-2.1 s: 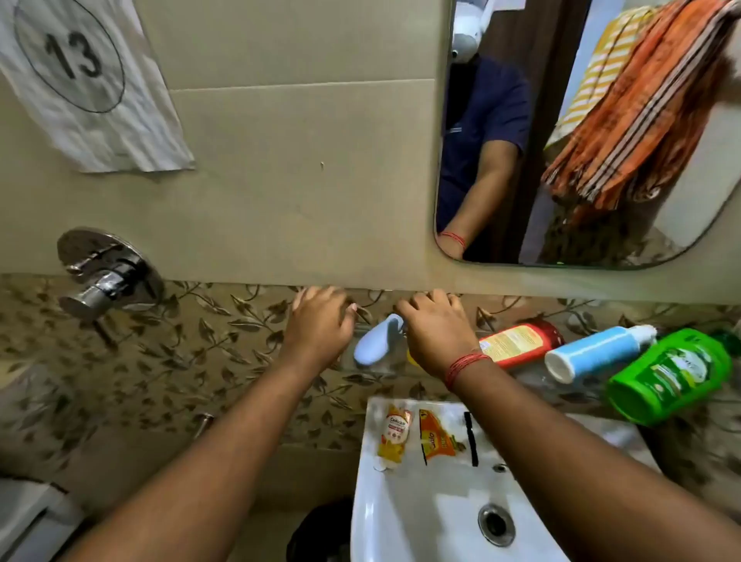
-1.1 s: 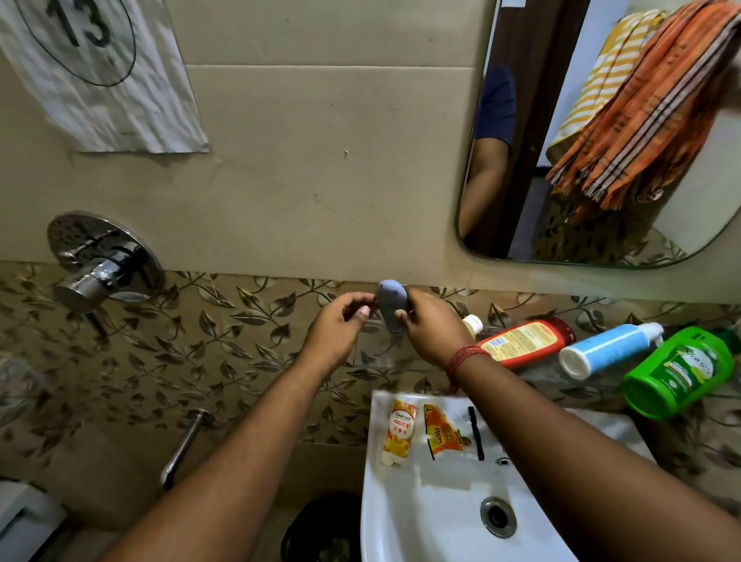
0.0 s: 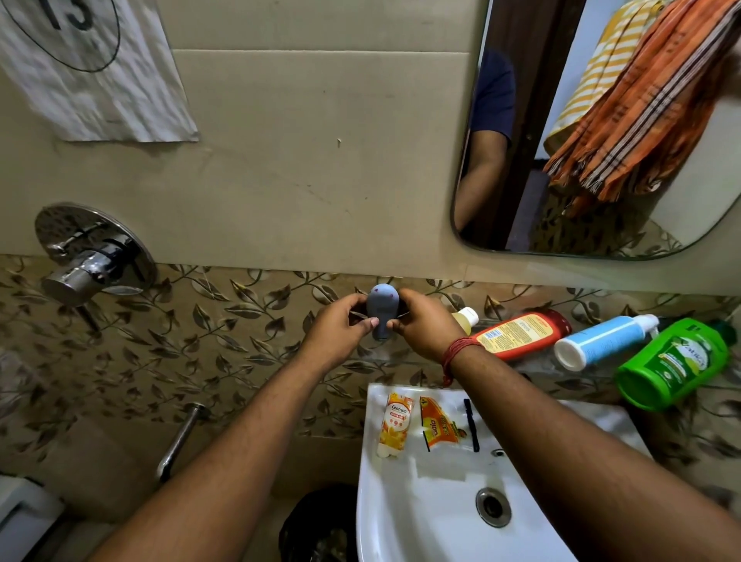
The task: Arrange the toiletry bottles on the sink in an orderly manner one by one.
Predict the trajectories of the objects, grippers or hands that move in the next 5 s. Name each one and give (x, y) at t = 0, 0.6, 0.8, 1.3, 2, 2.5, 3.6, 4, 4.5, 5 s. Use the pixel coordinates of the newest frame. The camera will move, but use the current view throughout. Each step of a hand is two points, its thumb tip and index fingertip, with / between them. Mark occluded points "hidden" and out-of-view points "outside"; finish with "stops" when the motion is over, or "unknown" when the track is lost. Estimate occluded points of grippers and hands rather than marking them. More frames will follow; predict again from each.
small yellow squeeze bottle: (460, 322) (460, 322) (455, 335) (461, 339) (477, 307) (460, 314) stops
red shampoo bottle: (515, 335) (515, 335) (515, 335) (515, 335) (515, 335) (515, 335) (515, 335) (538, 338) (553, 339) (557, 336)
left hand: (374, 320)/(374, 300) (332, 303)/(334, 295) (401, 356)/(408, 340) (439, 361)/(431, 316) (433, 317)/(435, 295) (430, 330)/(425, 297) (430, 350)/(415, 312) (474, 377)/(462, 336) (472, 361)/(461, 332) (466, 363)/(456, 337)
right hand: (390, 320)/(387, 297) (444, 305)/(443, 275) (463, 325)/(451, 296) (455, 345)/(436, 316) (456, 303)/(456, 293) (451, 312)/(447, 292) (487, 312)/(485, 273) (514, 369)/(498, 324) (505, 365)/(483, 326) (506, 361)/(492, 324)

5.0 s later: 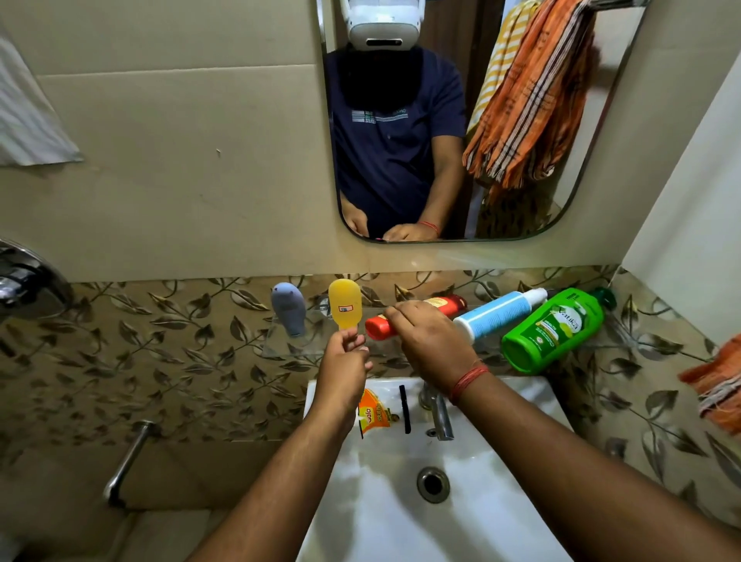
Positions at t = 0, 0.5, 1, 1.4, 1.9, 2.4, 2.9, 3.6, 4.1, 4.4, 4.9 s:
red shampoo bottle: (417, 314) (417, 289) (438, 265) (420, 279) (412, 264) (421, 282) (412, 283) stops
left hand: (364, 349)/(358, 326) (383, 311)/(382, 273) (388, 310)/(374, 295) (372, 263)/(366, 228) (415, 261)/(395, 242) (400, 299)/(395, 265) (402, 315)/(389, 273) (396, 326)/(394, 279) (400, 325)/(389, 280) (402, 326)/(373, 284) (475, 333)/(473, 301)
right hand: (405, 343)/(389, 311) (416, 288)/(416, 247) (447, 265)/(473, 227) (428, 316)/(437, 291) (402, 300)/(415, 255) (403, 287)/(409, 252) (413, 317)/(408, 286) (419, 317)/(418, 284) (416, 316)/(416, 283) (429, 308)/(433, 281) (505, 318)/(508, 293)

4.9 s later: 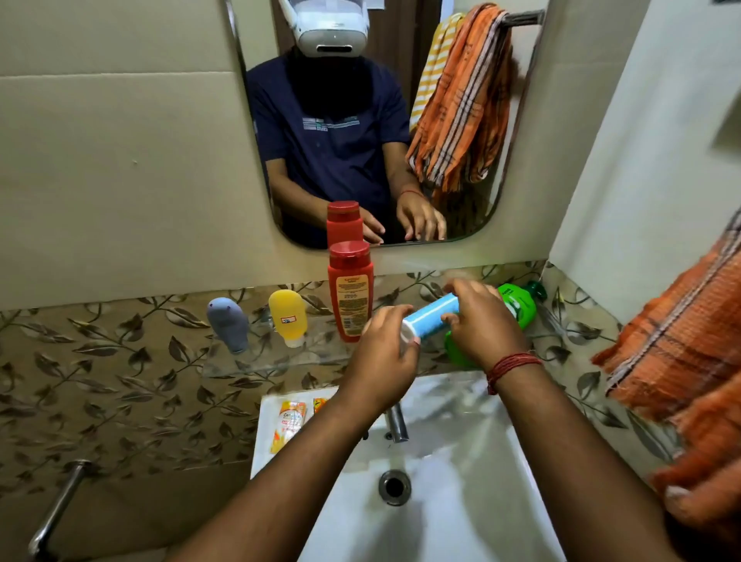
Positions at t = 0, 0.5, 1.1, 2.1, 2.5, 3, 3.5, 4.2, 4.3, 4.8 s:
light blue bottle with white pump: (433, 316) (464, 307) (464, 280) (437, 286) (435, 289) (430, 286) (428, 286) (422, 286) stops
left hand: (416, 334)/(413, 303) (421, 334)/(426, 309) (432, 318)/(424, 287) (418, 325)/(415, 281) (410, 327)/(408, 303) (417, 330)/(403, 274) (423, 329)/(408, 268) (414, 320)/(405, 279) (415, 321)/(405, 279) (414, 322)/(391, 279)
right hand: (445, 317)/(447, 292) (446, 317)/(442, 304) (447, 298)/(459, 285) (416, 306)/(431, 280) (414, 306)/(427, 275) (419, 309)/(419, 272) (410, 313)/(425, 281) stops

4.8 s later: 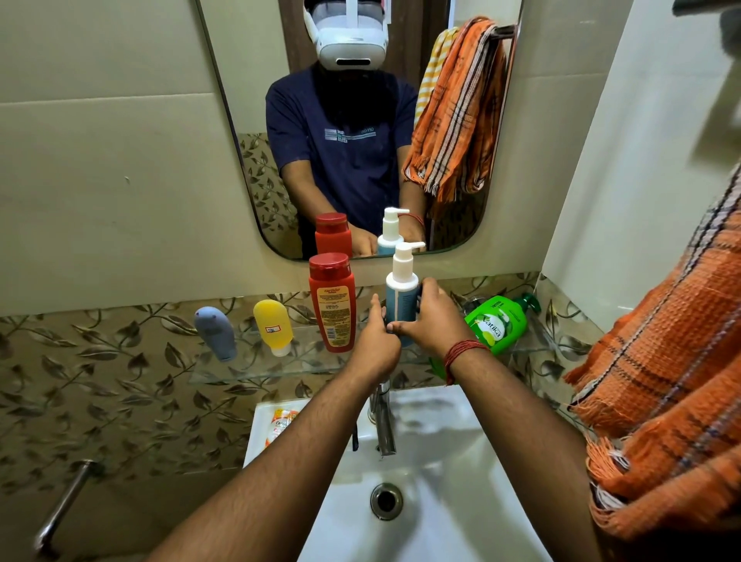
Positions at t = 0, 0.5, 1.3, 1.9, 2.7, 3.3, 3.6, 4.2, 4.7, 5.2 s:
green pump bottle: (492, 326) (477, 336) (502, 306) (474, 279) stops
left hand: (396, 333)/(376, 290) (449, 346)/(451, 328) (482, 349)/(472, 312) (465, 308)/(458, 281) (463, 325)/(451, 303) (466, 328)/(452, 304) (455, 334)/(440, 308) (376, 434)/(353, 393) (345, 492)/(322, 435) (368, 514)/(339, 448)
right hand: (387, 326)/(413, 291) (492, 324)/(512, 320) (492, 315)/(521, 307) (477, 294)/(495, 264) (474, 323)/(477, 306) (476, 324)/(479, 308) (491, 322)/(505, 301) (412, 416)/(431, 372) (368, 495)/(397, 435) (394, 504)/(418, 444)

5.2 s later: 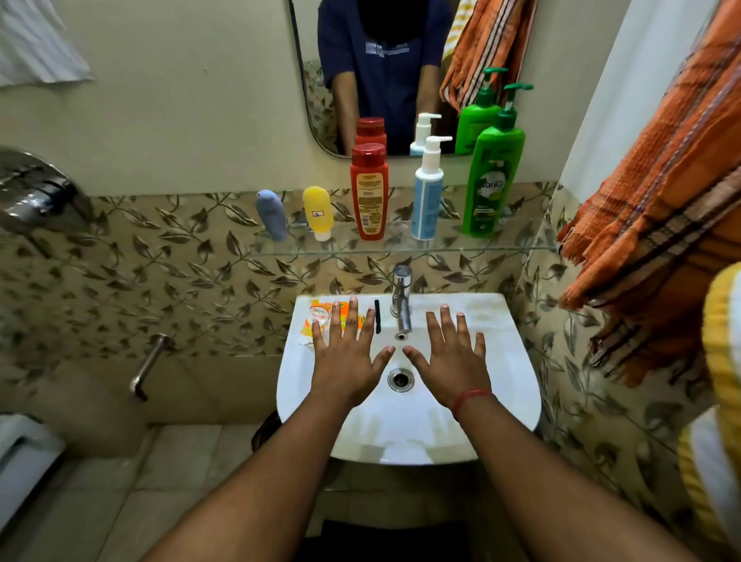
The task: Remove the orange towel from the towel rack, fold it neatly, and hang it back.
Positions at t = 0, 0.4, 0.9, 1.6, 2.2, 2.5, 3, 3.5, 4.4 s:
orange plaid towel: (660, 209) (660, 209) (660, 209) outside (730, 141) (639, 159) (559, 137) (561, 125) (386, 275)
left hand: (388, 344)/(368, 304) (406, 364)/(383, 322) (453, 209)/(424, 188) outside outside (604, 87)/(617, 71) (469, 44)/(482, 53) (444, 25)/(497, 31) (359, 31)/(407, 79)
right hand: (409, 345)/(431, 310) (426, 366)/(449, 329) (483, 215)/(530, 180) outside (712, 55)/outside outside (492, 55)/(522, 41) (419, 94)/(426, 69) (357, 31)/(415, 24)

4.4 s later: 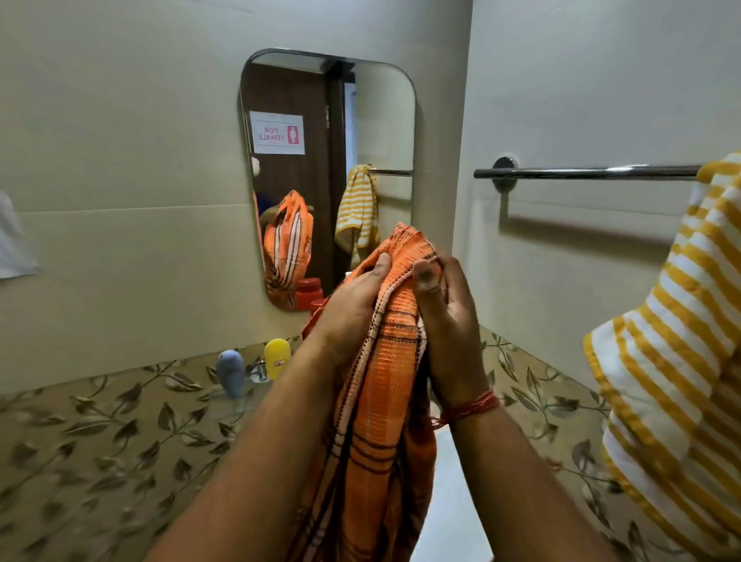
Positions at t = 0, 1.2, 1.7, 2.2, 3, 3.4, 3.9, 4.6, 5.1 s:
orange plaid towel: (376, 400) (395, 502) (393, 486) (372, 474) (388, 449) (395, 431) (396, 460) (399, 463) (373, 453)
left hand: (389, 254)/(412, 273) (415, 347)/(412, 372) (393, 341)/(389, 358) (351, 348)/(349, 363) (405, 259)/(392, 288) (312, 383)/(315, 378) (358, 336)/(351, 333) (456, 336)/(381, 281) (315, 276)/(349, 282)
right hand: (419, 264)/(415, 250) (463, 323)/(454, 335) (431, 322)/(424, 323) (407, 316)/(403, 313) (419, 284)/(413, 291) (481, 234)/(484, 242) (405, 294)/(400, 311) (396, 313)/(386, 336) (380, 312)/(378, 325)

